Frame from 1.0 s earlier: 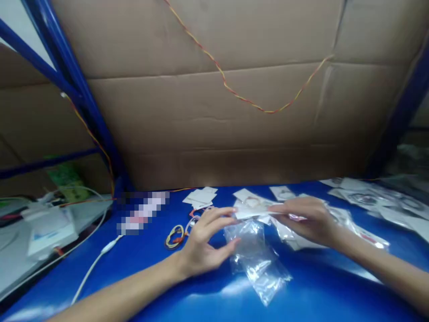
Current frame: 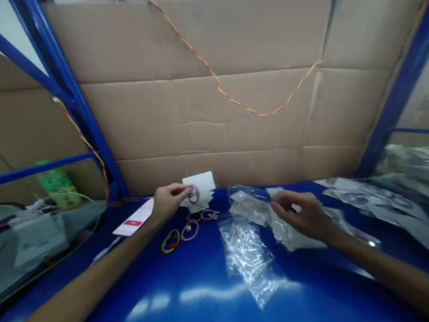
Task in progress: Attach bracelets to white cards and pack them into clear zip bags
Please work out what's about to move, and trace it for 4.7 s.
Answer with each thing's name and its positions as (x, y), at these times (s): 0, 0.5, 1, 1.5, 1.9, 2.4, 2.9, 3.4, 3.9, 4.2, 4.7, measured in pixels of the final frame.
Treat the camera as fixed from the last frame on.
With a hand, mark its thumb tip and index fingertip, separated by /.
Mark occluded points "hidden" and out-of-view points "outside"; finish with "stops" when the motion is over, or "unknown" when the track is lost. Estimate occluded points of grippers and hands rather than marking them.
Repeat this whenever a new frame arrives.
white card with dark reddish bracelet: (198, 185) (201, 198) (202, 199) stops
clear zip bag: (251, 197) (244, 211) (242, 234) stops
white card with pale bracelet: (249, 207) (249, 207) (249, 207) (249, 207) (249, 207) (249, 203) (250, 204) (253, 177) (242, 210) (238, 225) (238, 230)
clear zip bag: (249, 207) (249, 207) (249, 207) (249, 207) (249, 207) (249, 203) (250, 204) (253, 177) (243, 209) (241, 223) (241, 227)
left hand: (194, 190)/(193, 189) (194, 191)/(190, 196) (199, 206)/(195, 212) (204, 207)/(199, 212) (206, 210)/(201, 214) (204, 209)/(200, 215) (205, 208)/(199, 216) (204, 201)/(204, 194) (219, 232)/(234, 228) (217, 229)/(233, 217) (215, 227)/(233, 222)
right hand: (273, 205)/(276, 212) (270, 223)/(269, 225) (264, 220)/(258, 214) (262, 222)/(253, 218) (262, 225)/(250, 213) (262, 229)/(252, 216) (262, 228)/(250, 216) (266, 205)/(260, 185) (262, 212)/(256, 205) (262, 218)/(257, 203) (261, 213)/(261, 208)

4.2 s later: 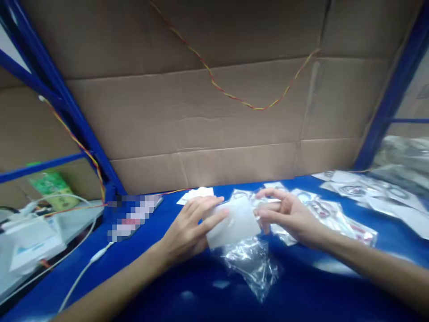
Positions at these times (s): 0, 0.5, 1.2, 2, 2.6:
white card with pale bracelet: (232, 223) (232, 228) (231, 236) (231, 231) (271, 169)
clear zip bag: (235, 221) (236, 225) (236, 233) (235, 228) (273, 170)
left hand: (214, 226)/(229, 214) (211, 225)/(229, 219) (212, 229)/(232, 228) (207, 224)/(227, 224) (211, 229)/(232, 224)
right hand: (258, 214)/(254, 200) (258, 209)/(257, 204) (253, 222)/(254, 230) (255, 223)/(261, 238) (289, 168)/(289, 177)

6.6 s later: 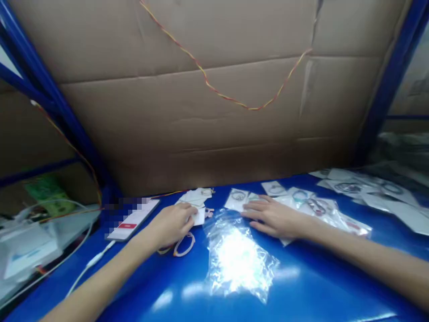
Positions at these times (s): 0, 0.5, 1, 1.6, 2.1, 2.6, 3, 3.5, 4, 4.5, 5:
white card with gray bracelet: (237, 199) (237, 199) (237, 199) (237, 199) (237, 199) (242, 174) (220, 186) (221, 202) (220, 216) (226, 225) (229, 233)
clear zip bag: (237, 199) (237, 199) (237, 199) (237, 199) (237, 199) (242, 174) (221, 186) (222, 203) (222, 216) (228, 224) (230, 231)
right hand: (251, 226)/(240, 217) (251, 227)/(240, 215) (251, 228)/(240, 218) (251, 229)/(241, 216) (251, 228)/(241, 216) (253, 210)/(246, 182) (256, 234)/(245, 197) (264, 272)/(246, 215) (259, 250)/(243, 210) (256, 235)/(243, 207) (257, 229)/(245, 228)

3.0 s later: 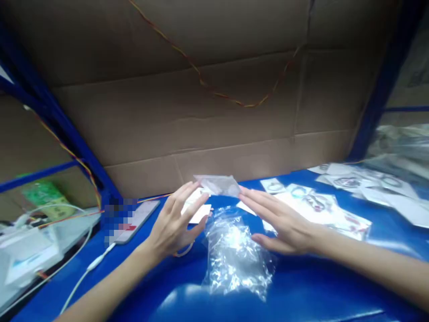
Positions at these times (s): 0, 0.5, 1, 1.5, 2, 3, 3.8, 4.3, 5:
white card with gray bracelet: (217, 185) (218, 201) (218, 215) (224, 224) (227, 232) (227, 213) (228, 217) (229, 221) (231, 220)
clear zip bag: (219, 185) (220, 202) (220, 215) (227, 223) (229, 230) (229, 213) (230, 217) (230, 221) (232, 220)
left hand: (203, 215)/(209, 200) (205, 220)/(216, 218) (202, 227)/(216, 217) (203, 233)/(215, 231) (207, 240)/(207, 251) (210, 224)/(206, 219) (208, 224)/(211, 218) (210, 225)/(213, 220) (212, 225)/(218, 215)
right hand: (254, 233)/(241, 196) (262, 270)/(242, 214) (257, 248)/(240, 209) (254, 233)/(240, 205) (255, 228)/(243, 227) (255, 217)/(246, 215) (253, 223)/(244, 221) (252, 229)/(244, 227) (250, 229)/(242, 228)

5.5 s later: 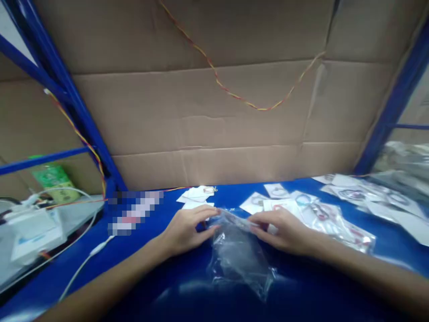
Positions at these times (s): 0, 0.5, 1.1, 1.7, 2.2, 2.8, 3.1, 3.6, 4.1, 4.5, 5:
left hand: (216, 226)/(223, 216) (219, 225)/(223, 216) (218, 223)/(221, 217) (217, 222)/(220, 219) (217, 222)/(220, 221) (216, 223)/(219, 225) (217, 225)/(217, 228) (217, 225)/(217, 229) stops

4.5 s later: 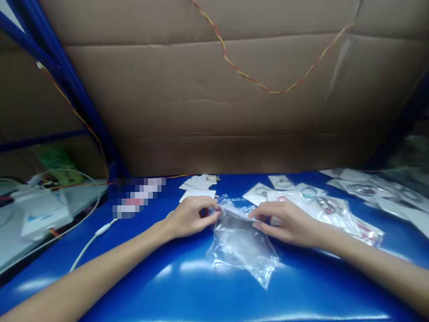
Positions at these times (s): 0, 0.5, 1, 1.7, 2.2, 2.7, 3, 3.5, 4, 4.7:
white card with gray bracelet: (236, 212) (235, 213) (235, 213) (235, 213) (236, 213) (236, 213) (237, 206) (239, 205) (238, 207) (226, 190)
clear zip bag: (237, 212) (236, 213) (236, 213) (236, 213) (237, 214) (237, 213) (239, 207) (243, 205) (243, 208) (259, 196)
left hand: (219, 213)/(220, 217) (219, 216)/(219, 220) (219, 216)/(219, 220) (220, 216)/(218, 220) (221, 217)/(219, 221) (221, 216)/(220, 219) (221, 210)/(224, 206) (221, 204)/(220, 209) (225, 207)/(220, 210) (215, 189)/(213, 189)
right hand: (257, 225)/(250, 223) (257, 226)/(250, 224) (257, 226)/(251, 224) (258, 226)/(252, 225) (259, 227)/(251, 223) (259, 226)/(251, 223) (259, 219)/(251, 216) (268, 211)/(258, 209) (265, 213)/(254, 212) (269, 194)/(268, 205)

